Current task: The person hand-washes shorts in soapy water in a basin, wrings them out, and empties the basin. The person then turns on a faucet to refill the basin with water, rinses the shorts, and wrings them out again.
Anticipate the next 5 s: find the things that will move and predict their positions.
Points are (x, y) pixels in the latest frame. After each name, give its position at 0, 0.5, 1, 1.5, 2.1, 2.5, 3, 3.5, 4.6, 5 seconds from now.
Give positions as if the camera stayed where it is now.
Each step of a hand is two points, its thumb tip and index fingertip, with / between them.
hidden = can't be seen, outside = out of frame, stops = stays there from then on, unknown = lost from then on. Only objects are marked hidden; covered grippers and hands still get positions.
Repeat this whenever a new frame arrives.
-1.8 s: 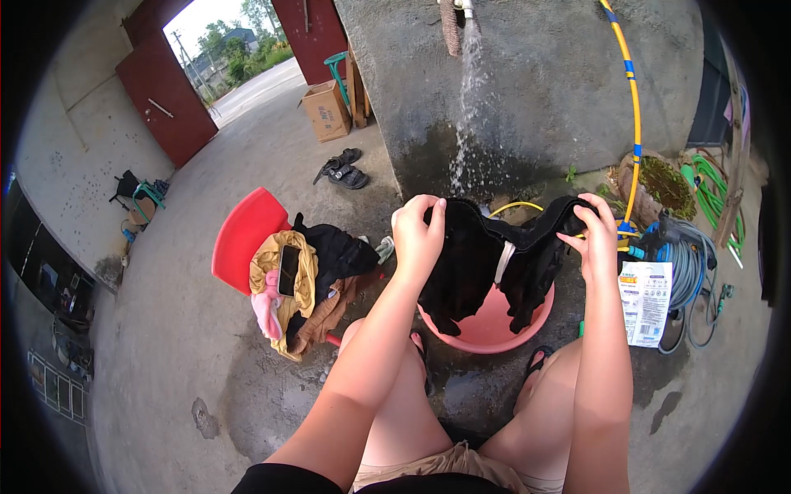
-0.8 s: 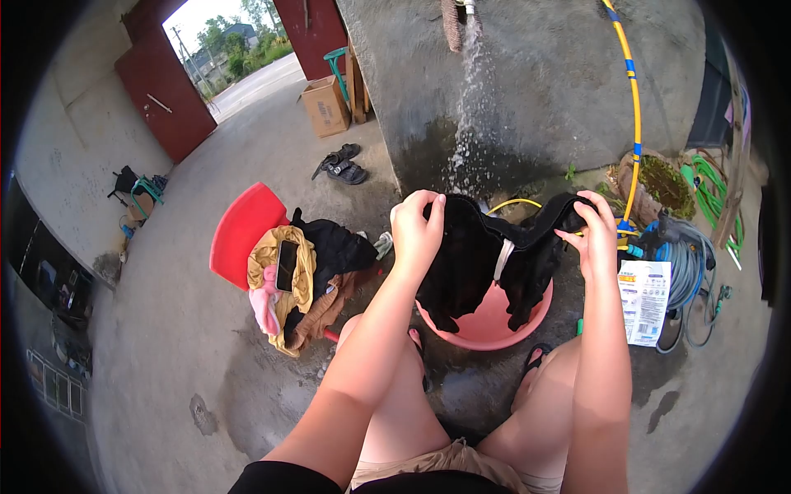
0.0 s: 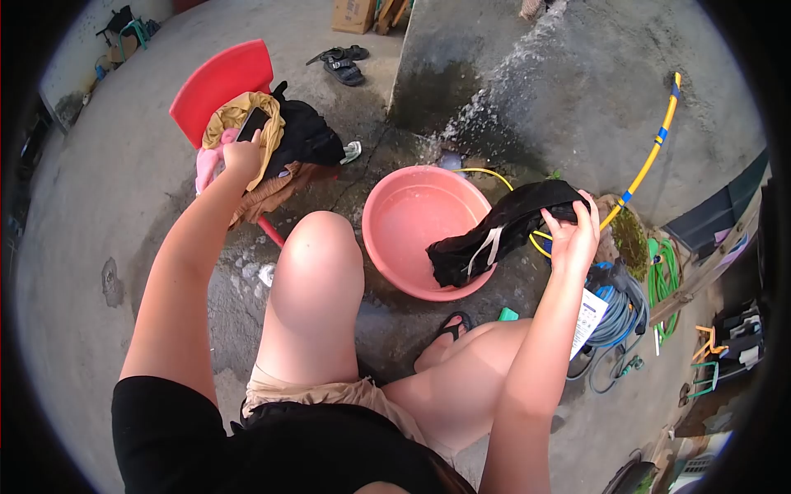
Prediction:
black shorts: (501, 231) (499, 233) (496, 228) (490, 223) (487, 225) (492, 229) (505, 229) (465, 231) (407, 192) (409, 200)
left hand: (249, 157)/(257, 132) (243, 158)/(240, 144) (254, 164)/(231, 139) (250, 167)/(229, 144) (270, 186)/(269, 159) (367, 151)/(363, 143) (467, 236)/(451, 221) (441, 177)/(450, 175) (449, 199)/(461, 173) (454, 177)/(461, 152)
right hand: (578, 202)/(579, 189) (576, 207)/(579, 193) (573, 207)/(575, 192) (570, 203)/(572, 188) (570, 201)/(572, 186) (567, 200)/(569, 186) (570, 192)/(572, 179) (508, 226)/(506, 209) outside (529, 132)/(527, 130)

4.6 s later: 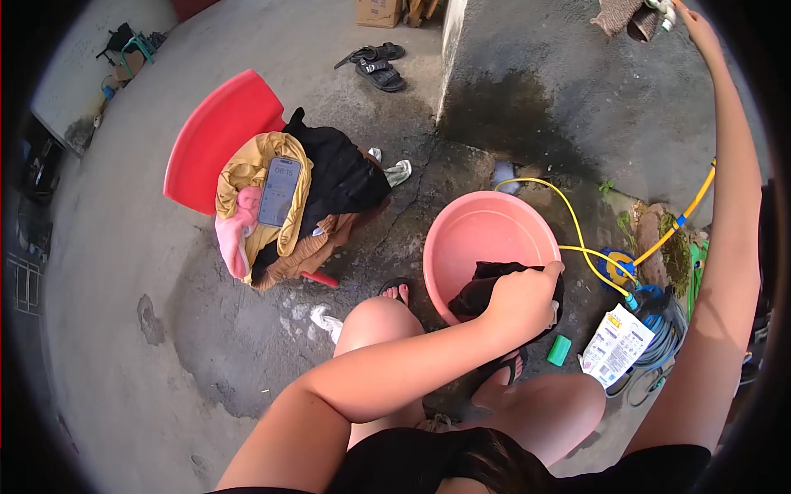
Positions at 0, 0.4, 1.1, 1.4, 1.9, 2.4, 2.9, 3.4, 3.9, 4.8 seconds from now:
black shorts: (494, 289) (494, 292) (479, 272) (480, 266) (478, 265) (468, 288) (472, 295) (474, 299) (475, 297) (481, 315)
pink plastic basin: (491, 257) (491, 257) (491, 257) (491, 257) (489, 268) (480, 293) (473, 301) stops
left hand: (542, 303)/(555, 268) (547, 269)/(555, 235) (495, 321)/(491, 311) (481, 317)/(472, 303) (472, 312)/(462, 285) (454, 341)/(443, 319) (468, 278)/(461, 277) (471, 306)/(462, 287) (469, 305)/(462, 289) (476, 295)/(472, 276)
right hand: (670, 1)/(683, 19) (624, 204)/(620, 197) (579, 383)/(573, 381) (556, 363)/(555, 357) (509, 326)/(509, 323) (489, 355)/(492, 354) (493, 333)/(491, 336) (490, 331)/(499, 326) (476, 331)/(485, 304) (486, 312)/(497, 291)

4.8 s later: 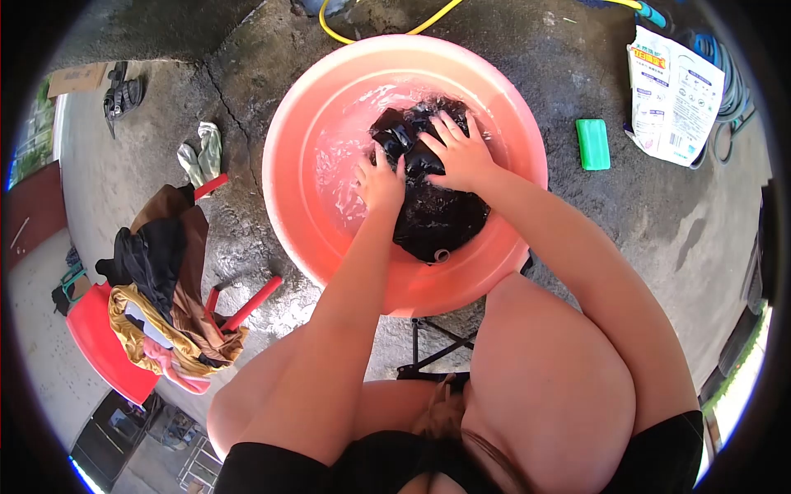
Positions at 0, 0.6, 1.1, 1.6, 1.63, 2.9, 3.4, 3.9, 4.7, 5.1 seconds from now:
black shorts: (430, 183) (419, 191) (346, 193) (345, 200) (346, 201) (405, 172) (416, 180) (411, 176) (412, 165) (404, 180)
left hand: (401, 164)/(373, 145) (363, 170)/(385, 164) (351, 168)/(378, 159) (326, 159)/(355, 144) (323, 161)/(352, 145) (328, 164)/(328, 168) (409, 177)/(391, 151) (410, 173)/(389, 150) (423, 200)/(400, 164) (336, 168)/(353, 165)
right hand: (432, 177)/(424, 134) (415, 184)/(410, 168) (376, 217)/(361, 203) (351, 185)/(342, 187) (350, 191)/(344, 192) (456, 200)/(469, 164) (426, 199)/(419, 152) (432, 190)/(422, 145) (446, 209)/(428, 170) (418, 189)/(409, 176)

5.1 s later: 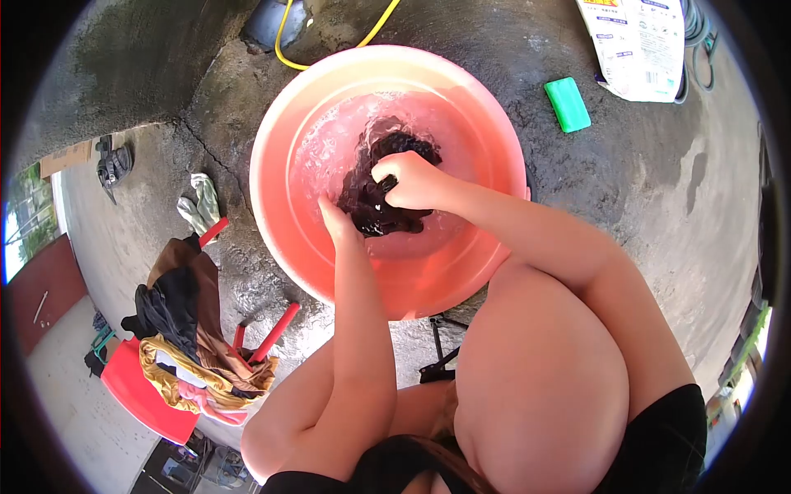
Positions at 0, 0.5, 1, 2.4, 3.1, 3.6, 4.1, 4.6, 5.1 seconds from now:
black shorts: (383, 188) (370, 208) (376, 213) (392, 170) (382, 164) (391, 160) (384, 155) (388, 155) (391, 173)
left hand: (318, 191)/(337, 184) (328, 178)/(353, 162) (361, 181)/(370, 172) (387, 169)/(365, 147) (371, 225)/(362, 205) (382, 236)/(373, 213) (351, 186)/(365, 174) (344, 199)/(346, 174) (342, 237)/(345, 217)
right hand: (396, 194)/(384, 184) (375, 226)/(373, 205) (395, 204)/(364, 199) (410, 196)/(387, 157) (422, 183)/(405, 158) (449, 220)/(444, 185) (410, 212)/(415, 164) (435, 147)/(430, 143) (432, 204)/(426, 178)

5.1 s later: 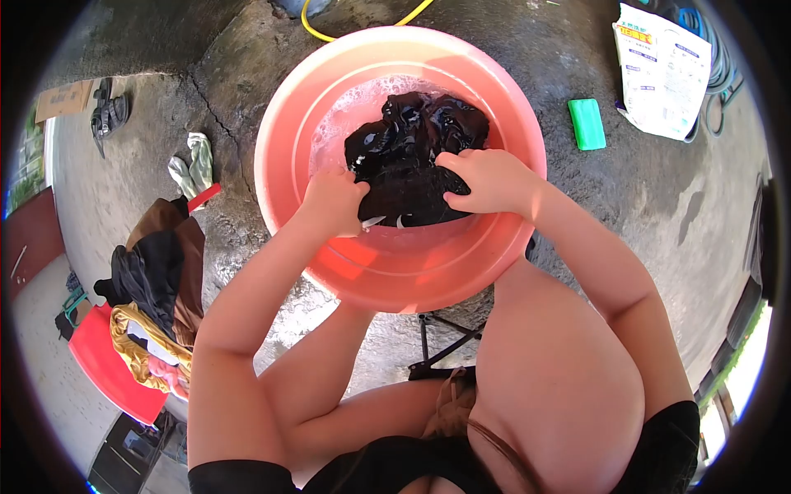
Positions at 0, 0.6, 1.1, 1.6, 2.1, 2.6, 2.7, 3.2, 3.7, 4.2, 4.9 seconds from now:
black shorts: (413, 158) (414, 187) (416, 183) (411, 183) (435, 199) (423, 153) (425, 134) (358, 169) (361, 119) (393, 149) (502, 183)
left hand: (349, 218)/(354, 197) (401, 169)/(397, 138) (415, 183)/(401, 139) (350, 136)/(344, 133) (406, 137)/(419, 148) (342, 114)/(353, 134) (348, 114)/(357, 166) (330, 145)/(392, 110) (264, 143)/(289, 106) (383, 157)/(359, 106) (497, 194)/(497, 173)
right hand: (454, 196)/(450, 169) (438, 182)/(424, 136) (435, 192)/(422, 146) (429, 148)/(435, 110) (410, 168)/(410, 120) (428, 144)/(431, 119) (424, 138)/(425, 112) (368, 258)/(361, 216) (442, 65)/(406, 69) (400, 140)/(385, 164) (460, 122)/(437, 137)

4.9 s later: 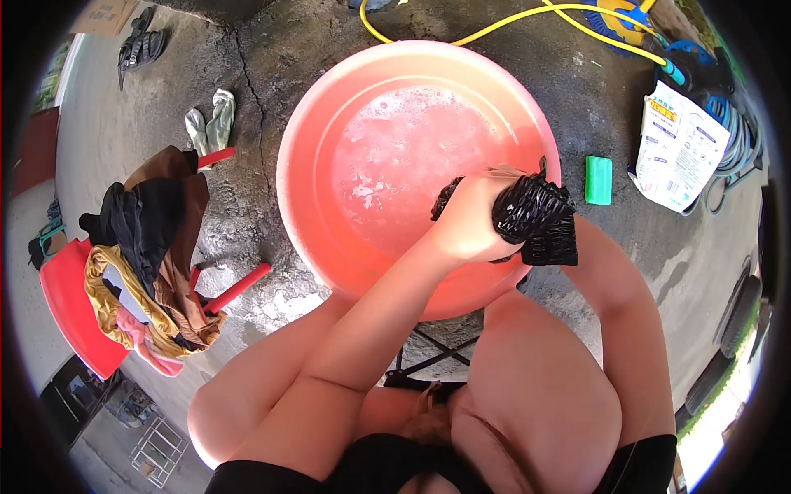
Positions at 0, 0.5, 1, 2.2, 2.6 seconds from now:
black shorts: (525, 216) (510, 175) (422, 144) (426, 163) (432, 175)
left hand: (526, 225)/(530, 207) (496, 190)/(497, 157) (438, 157)/(418, 118) (409, 211)/(398, 192) (420, 152)/(396, 121)
right hand: (496, 152)/(470, 160) (497, 141)/(472, 143) (486, 169)/(489, 134) (494, 231)/(499, 217) (452, 226)/(449, 182)

